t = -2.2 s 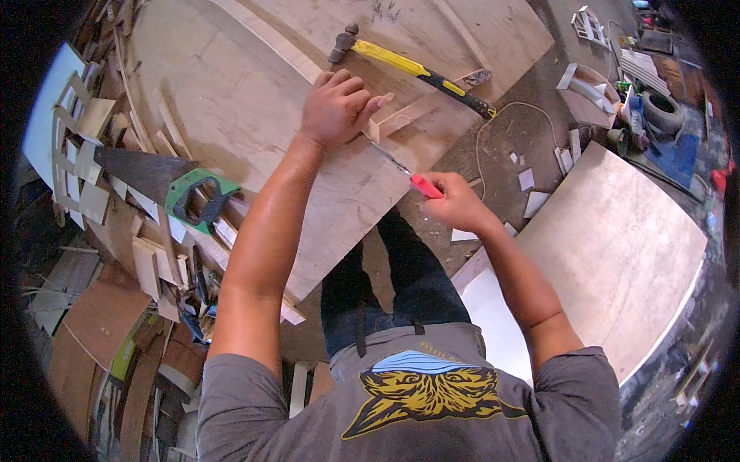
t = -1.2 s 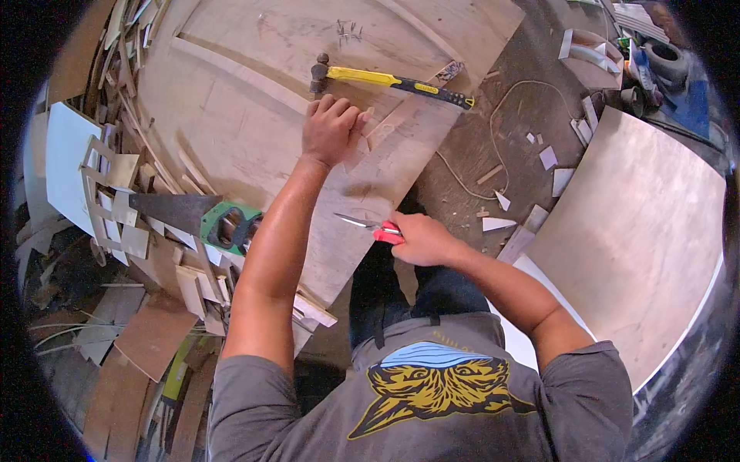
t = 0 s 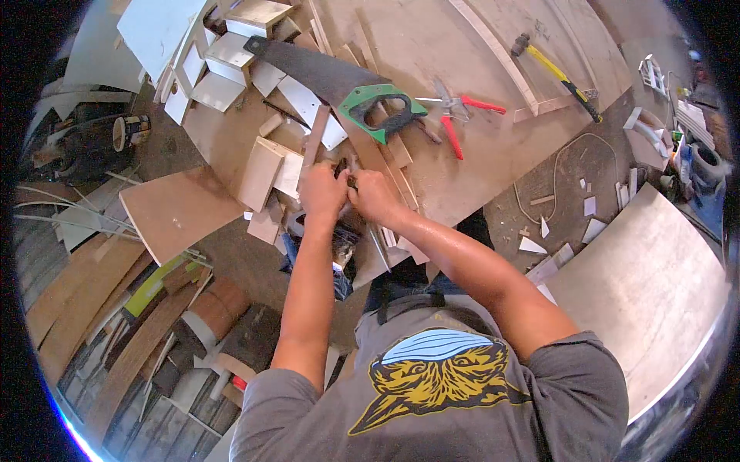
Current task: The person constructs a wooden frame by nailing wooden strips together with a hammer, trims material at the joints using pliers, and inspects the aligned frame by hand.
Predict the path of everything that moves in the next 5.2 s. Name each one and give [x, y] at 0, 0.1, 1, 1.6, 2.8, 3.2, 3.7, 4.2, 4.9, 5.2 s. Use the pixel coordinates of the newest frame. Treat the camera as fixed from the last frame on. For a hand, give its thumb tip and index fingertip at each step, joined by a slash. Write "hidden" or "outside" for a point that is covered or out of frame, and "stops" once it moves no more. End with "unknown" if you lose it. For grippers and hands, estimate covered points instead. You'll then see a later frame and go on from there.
black pliers: [345, 173] [345, 172] [607, 124] [584, 72] [607, 55] [613, 82] [560, 123] [542, 114] stops
yellow and black hammer: [558, 76] [558, 76] [558, 76] [545, 45] [511, 4] stops
left hand: [343, 169]/[332, 168] [343, 172]/[332, 170] [527, 137]/[514, 117] [543, 105]/[530, 98] [547, 74]/[547, 61] [554, 88]/[562, 75] [557, 84]/[566, 78] [557, 83]/[561, 77] [560, 81]/[560, 75] [568, 81]/[557, 77]
right hand: [349, 187]/[355, 178] [347, 191]/[353, 179] [591, 125]/[598, 127] [588, 89]/[594, 82] [600, 60]/[607, 67] [608, 80]/[603, 88] [562, 119]/[547, 122] [548, 107]/[530, 110] [542, 105]/[527, 108] [541, 103]/[527, 108]

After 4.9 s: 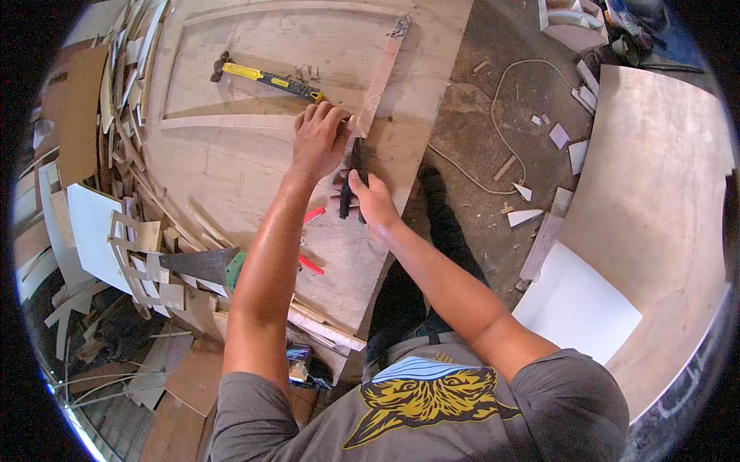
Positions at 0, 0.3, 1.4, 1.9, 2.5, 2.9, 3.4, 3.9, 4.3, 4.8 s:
black pliers: [353, 177] [353, 177] [347, 179] [349, 180] [347, 180] [348, 180] [347, 179] [348, 180] [348, 182] [363, 191]
left hand: [349, 125]/[346, 116] [358, 114]/[349, 117] [364, 100]/[344, 121] stops
right hand: [350, 170]/[344, 181] [346, 172]/[342, 184] [337, 178]/[335, 190] [336, 182]/[338, 190] [335, 182]/[337, 188] [335, 185]/[339, 188] [337, 187]/[340, 190] [337, 186]/[337, 190] [337, 189]/[337, 194] [351, 202]/[359, 198]

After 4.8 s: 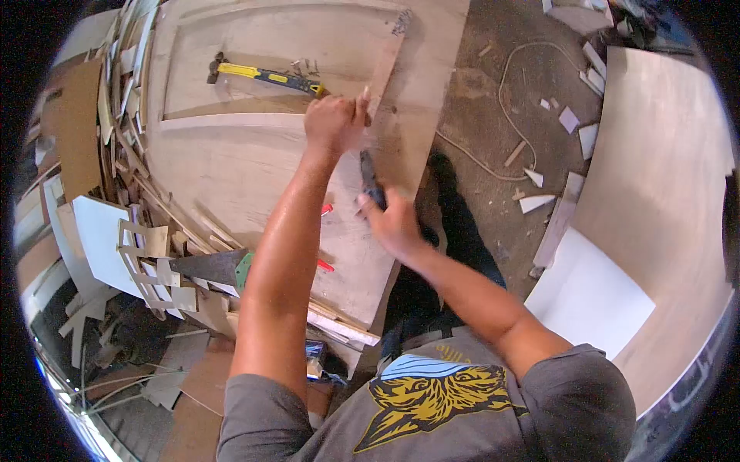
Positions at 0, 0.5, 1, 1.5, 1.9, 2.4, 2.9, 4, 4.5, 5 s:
black pliers: [371, 185] [344, 69] [320, 162] [330, 270] [314, 278] [316, 287] stops
rectangular wooden frame: [253, 120] [253, 120] [253, 120] [253, 120] [253, 120] [253, 120] [253, 120] [233, 132] stops
left hand: [367, 96]/[355, 120] [354, 107]/[347, 107] [299, 187]/[324, 180] [308, 300]/[318, 287] [306, 298]/[305, 293] [326, 143]/[313, 162] [346, 120]/[325, 139] [341, 146]/[328, 158] [337, 149]/[330, 159] [338, 145]/[335, 155]
right hand: [359, 198]/[367, 193] [342, 77]/[356, 68] [304, 186]/[319, 178] [317, 285]/[320, 276] [328, 247]/[323, 234] [335, 103]/[299, 101] [324, 85]/[317, 84] [396, 46]/[383, 47] [401, 37]/[388, 41] [399, 33]/[382, 39]

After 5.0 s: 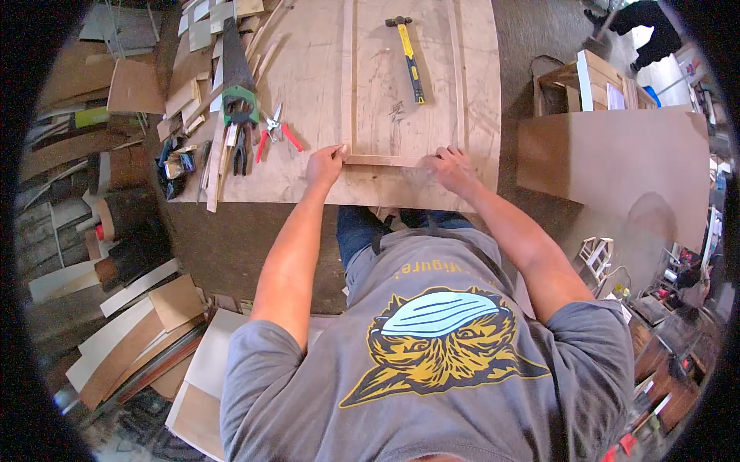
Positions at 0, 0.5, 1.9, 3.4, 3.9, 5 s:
rectangular wooden frame: [348, 64] [349, 65] [348, 59] [353, 63] [351, 62] [350, 46]
left hand: [346, 149]/[339, 146] [351, 168]/[360, 139] [354, 149]/[363, 131] [362, 140]/[385, 145] [365, 144]/[387, 151] [358, 75]/[364, 53]
right hand: [433, 173]/[426, 162] [432, 167]/[430, 156] [399, 133]/[410, 125] [435, 148]/[458, 151] [434, 146]/[455, 150] [434, 145]/[464, 150]

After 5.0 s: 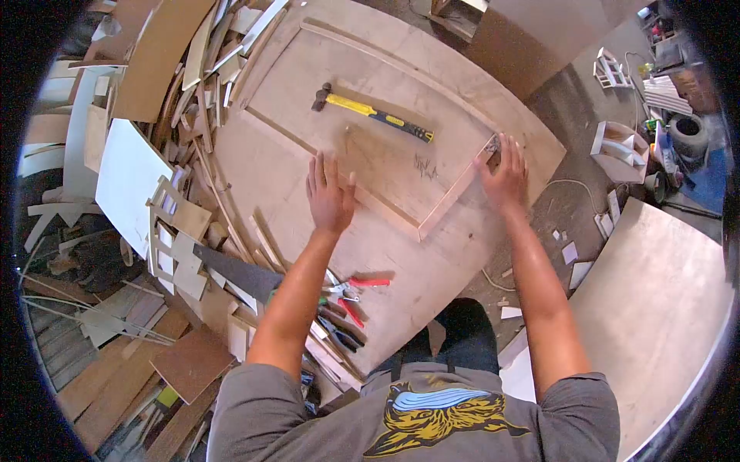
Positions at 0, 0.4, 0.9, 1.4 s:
left hand: [357, 178]/[336, 155] [403, 199]/[373, 177] [443, 205]/[411, 190] [402, 225]/[380, 229]
right hand: [480, 159]/[503, 134] [482, 156]/[505, 134] [473, 166]/[491, 139] [484, 127]/[487, 117]

